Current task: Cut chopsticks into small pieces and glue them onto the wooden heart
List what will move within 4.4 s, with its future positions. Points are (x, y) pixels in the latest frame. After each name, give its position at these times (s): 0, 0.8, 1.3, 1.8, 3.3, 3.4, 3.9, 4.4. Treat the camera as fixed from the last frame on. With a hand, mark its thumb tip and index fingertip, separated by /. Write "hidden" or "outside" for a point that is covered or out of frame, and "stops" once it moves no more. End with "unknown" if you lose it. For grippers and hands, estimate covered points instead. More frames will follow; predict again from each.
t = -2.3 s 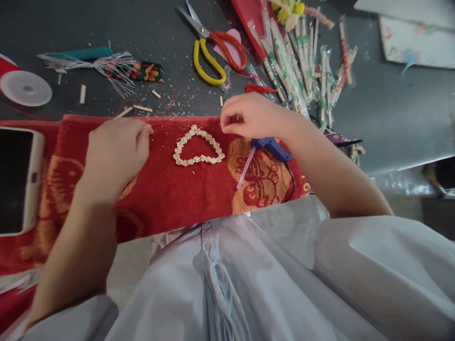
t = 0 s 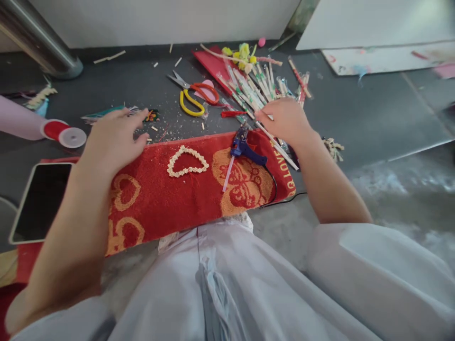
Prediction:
left hand: (146, 134)/(147, 107) (184, 176)/(185, 169) (182, 174)/(185, 173) (180, 176)/(177, 161) (127, 185)/(129, 165) (136, 184)/(129, 162) (149, 192)/(152, 185) (153, 181)/(157, 176)

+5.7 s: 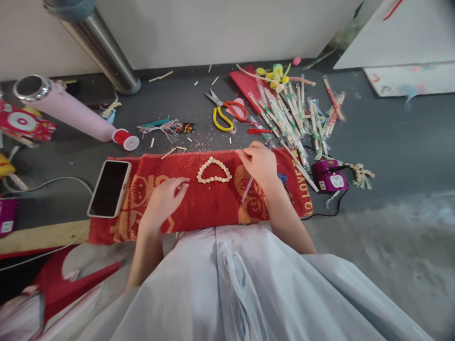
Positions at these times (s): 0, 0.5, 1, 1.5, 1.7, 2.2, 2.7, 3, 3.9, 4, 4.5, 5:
clear plastic chopstick wrapper: hidden hidden hidden hidden hidden hidden hidden hidden hidden hidden (281, 120) (234, 122)
left hand: (187, 185)/(190, 182) (165, 160)/(165, 156) (172, 153)/(170, 149) (194, 159)/(191, 156) (195, 162)/(191, 159) (197, 166)/(191, 164) (193, 169)/(189, 166) (190, 171)/(186, 168) (171, 186)/(172, 181) (171, 187)/(172, 182) (173, 189)/(174, 186) (198, 166)/(200, 162)
right hand: (238, 151)/(238, 152) (237, 161)/(236, 154) (238, 168)/(237, 146) (298, 169)/(291, 169) (320, 172)/(313, 171) (308, 168)/(306, 170) (308, 160)/(304, 162) (307, 154)/(307, 155) (276, 131)/(278, 126) (276, 131)/(278, 125) (287, 120)/(287, 123) (255, 142)/(256, 148)

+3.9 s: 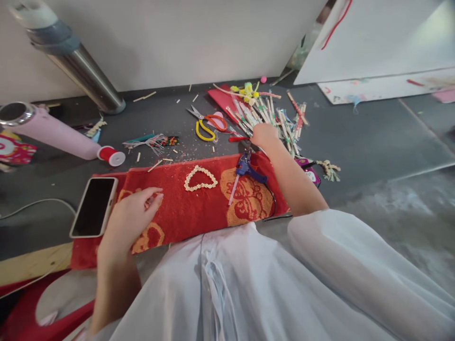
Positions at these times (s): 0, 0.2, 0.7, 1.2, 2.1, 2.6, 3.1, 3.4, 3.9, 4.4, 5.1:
clear plastic chopstick wrapper: hidden hidden (255, 129) (211, 133) (172, 171) (173, 177) (171, 194) (201, 178) (233, 134) (221, 123) (221, 122)
wooden chopstick: hidden hidden hidden (205, 128) (166, 167) (168, 172) (149, 177) (112, 169) (122, 202) (143, 202) (168, 184)
wooden chopstick: hidden hidden hidden (205, 130) (167, 167) (170, 172) (152, 177) (114, 169) (125, 202) (144, 201) (140, 190)
left hand: (159, 196)/(161, 192) (159, 198)/(160, 194) (161, 199)/(162, 197) (183, 175)/(186, 171) (162, 158)/(172, 166) (145, 152)/(159, 157) (117, 152)/(122, 153) (68, 163)/(78, 162) (111, 173)/(113, 175) (144, 177)/(150, 178) (161, 175)/(165, 177)
right hand: (254, 139)/(255, 134) (254, 139)/(255, 134) (260, 129)/(261, 132) (232, 150)/(234, 155) (188, 188)/(193, 196) (183, 188)/(188, 198) (189, 203)/(195, 210) (223, 183)/(227, 188) (236, 130)/(239, 138) (225, 130)/(225, 134) (191, 165)/(193, 167)

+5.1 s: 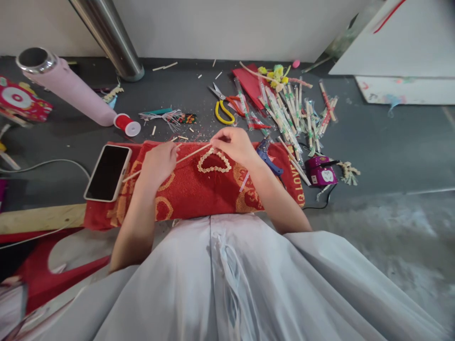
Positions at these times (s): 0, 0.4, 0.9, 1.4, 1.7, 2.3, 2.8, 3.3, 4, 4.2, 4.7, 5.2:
scissors with yellow and red handles: (226, 104) (226, 104) (226, 104) (226, 104) (226, 104) (226, 104) (223, 105) (224, 106) (229, 86) (231, 79) (231, 140) (211, 153)
clear plastic chopstick wrapper: (244, 102) (244, 102) (244, 102) (244, 102) (244, 102) (244, 102) hidden hidden hidden (247, 115) (251, 113) (251, 113)
wooden chopstick: (182, 159) (194, 158) (201, 177) (193, 189) (182, 160) (175, 151) (182, 153) (183, 155) (185, 156) (187, 157) (177, 151) (175, 146)
left hand: (176, 149)/(179, 153) (196, 153)/(201, 151) (212, 174)/(214, 172) (210, 182)/(211, 179) (202, 151)/(202, 151) (191, 142)/(192, 143) (196, 147)/(197, 148) (195, 148)/(198, 148) (197, 151)/(199, 151) (200, 153)/(201, 153) (187, 140)/(190, 139) (187, 137)/(190, 131)
right hand: (210, 142)/(211, 146) (217, 148)/(218, 150) (226, 169)/(226, 166) (275, 171)/(272, 170) (265, 153)/(260, 153) (245, 116)/(242, 115) (227, 111)/(233, 101) (226, 114)/(232, 97) unknown

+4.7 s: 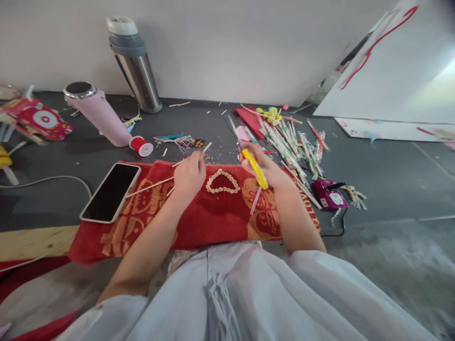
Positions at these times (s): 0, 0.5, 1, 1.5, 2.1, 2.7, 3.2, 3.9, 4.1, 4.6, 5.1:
scissors with yellow and red handles: (247, 156) (225, 170) (226, 173) (231, 175) (231, 176) (234, 167) (236, 162) (227, 162) (226, 162) (238, 161) (232, 165)
wooden chopstick: (189, 169) (189, 163) (191, 169) (194, 171) (193, 172) (198, 155) (189, 141) (177, 145) (177, 147) (189, 142) (200, 159)
left hand: (201, 159)/(202, 159) (202, 155)/(203, 151) (203, 159)/(206, 160) (207, 162)/(209, 163) (209, 165)/(211, 167) (216, 167)/(213, 160) (243, 202)/(229, 157) (238, 200)/(222, 157) (237, 202)/(223, 160) (237, 191)/(231, 156) (211, 163)/(214, 149)
right hand: (239, 162)/(236, 148) (218, 181)/(218, 158) (218, 181)/(220, 163) (223, 180)/(223, 167) (221, 181)/(223, 169) (222, 168)/(226, 161) (226, 164)/(226, 156) (212, 174)/(217, 168) (213, 172)/(216, 171) (224, 166)/(229, 169) (224, 172)/(231, 167)

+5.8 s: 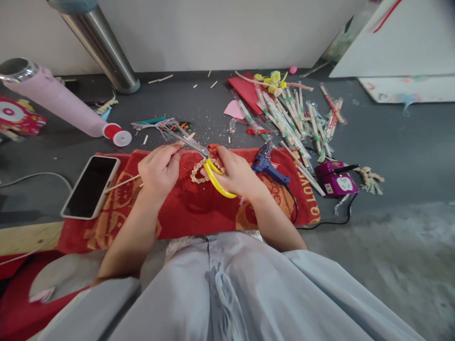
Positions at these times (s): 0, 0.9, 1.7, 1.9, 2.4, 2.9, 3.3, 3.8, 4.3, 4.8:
scissors with yellow and red handles: (210, 162) (219, 157) (216, 158) (215, 159) stops
wooden chopstick: (165, 162) (174, 153) (171, 158) (171, 158) (171, 159) (169, 158) (169, 160) (170, 160) (168, 162) (169, 164)
left hand: (180, 150)/(182, 150) (193, 142)/(195, 141) (188, 145)/(192, 154) (187, 146)/(190, 155) (188, 147)/(190, 157) (186, 147)/(191, 152) (185, 150)/(188, 159) (186, 152)/(191, 155) (187, 150)/(191, 151) (190, 150)/(191, 159)
right hand: (199, 171)/(208, 158) (204, 163)/(221, 166) (206, 165)/(218, 161) (204, 165)/(218, 163) (203, 167)/(219, 166) (200, 167)/(215, 162) (200, 168)/(214, 162) (200, 170)/(217, 165) (200, 169)/(216, 163) (201, 170)/(214, 159)

